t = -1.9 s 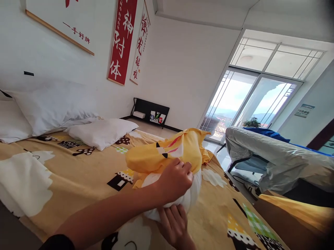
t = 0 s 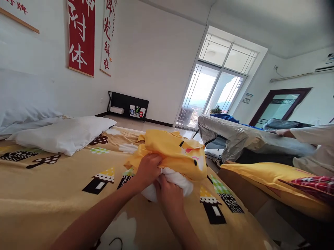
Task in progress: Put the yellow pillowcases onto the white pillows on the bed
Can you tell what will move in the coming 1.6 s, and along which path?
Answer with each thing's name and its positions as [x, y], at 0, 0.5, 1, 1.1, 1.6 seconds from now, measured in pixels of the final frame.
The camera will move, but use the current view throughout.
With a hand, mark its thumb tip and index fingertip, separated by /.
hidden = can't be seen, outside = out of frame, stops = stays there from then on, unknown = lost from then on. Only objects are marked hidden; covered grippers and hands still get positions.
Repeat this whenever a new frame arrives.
yellow rabbit-print pillowcase: [170, 153] [163, 147] [170, 117] [163, 115] [157, 130]
white pillow: [171, 182] [158, 174] [162, 151] [163, 144] [143, 151]
left hand: [154, 168]/[158, 169] [141, 159]/[144, 161] [146, 129]/[146, 138] [136, 115]/[138, 119] [116, 125]/[119, 124]
right hand: [158, 178]/[159, 178] [148, 185]/[150, 173] unknown

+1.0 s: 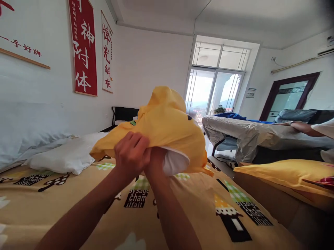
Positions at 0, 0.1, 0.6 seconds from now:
yellow rabbit-print pillowcase: [163, 126] [158, 124] [157, 139]
white pillow: [163, 160] [163, 153] [145, 162]
left hand: [140, 141]/[141, 150] [132, 128]/[134, 132] [115, 139]/[118, 138]

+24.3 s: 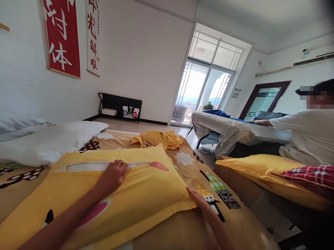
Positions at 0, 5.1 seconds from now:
yellow rabbit-print pillowcase: [107, 194] [99, 201]
white pillow: [91, 167] [98, 168]
left hand: [125, 169]/[128, 168] [79, 185]/[72, 192]
right hand: [188, 188]/[185, 194] [170, 170]/[170, 167]

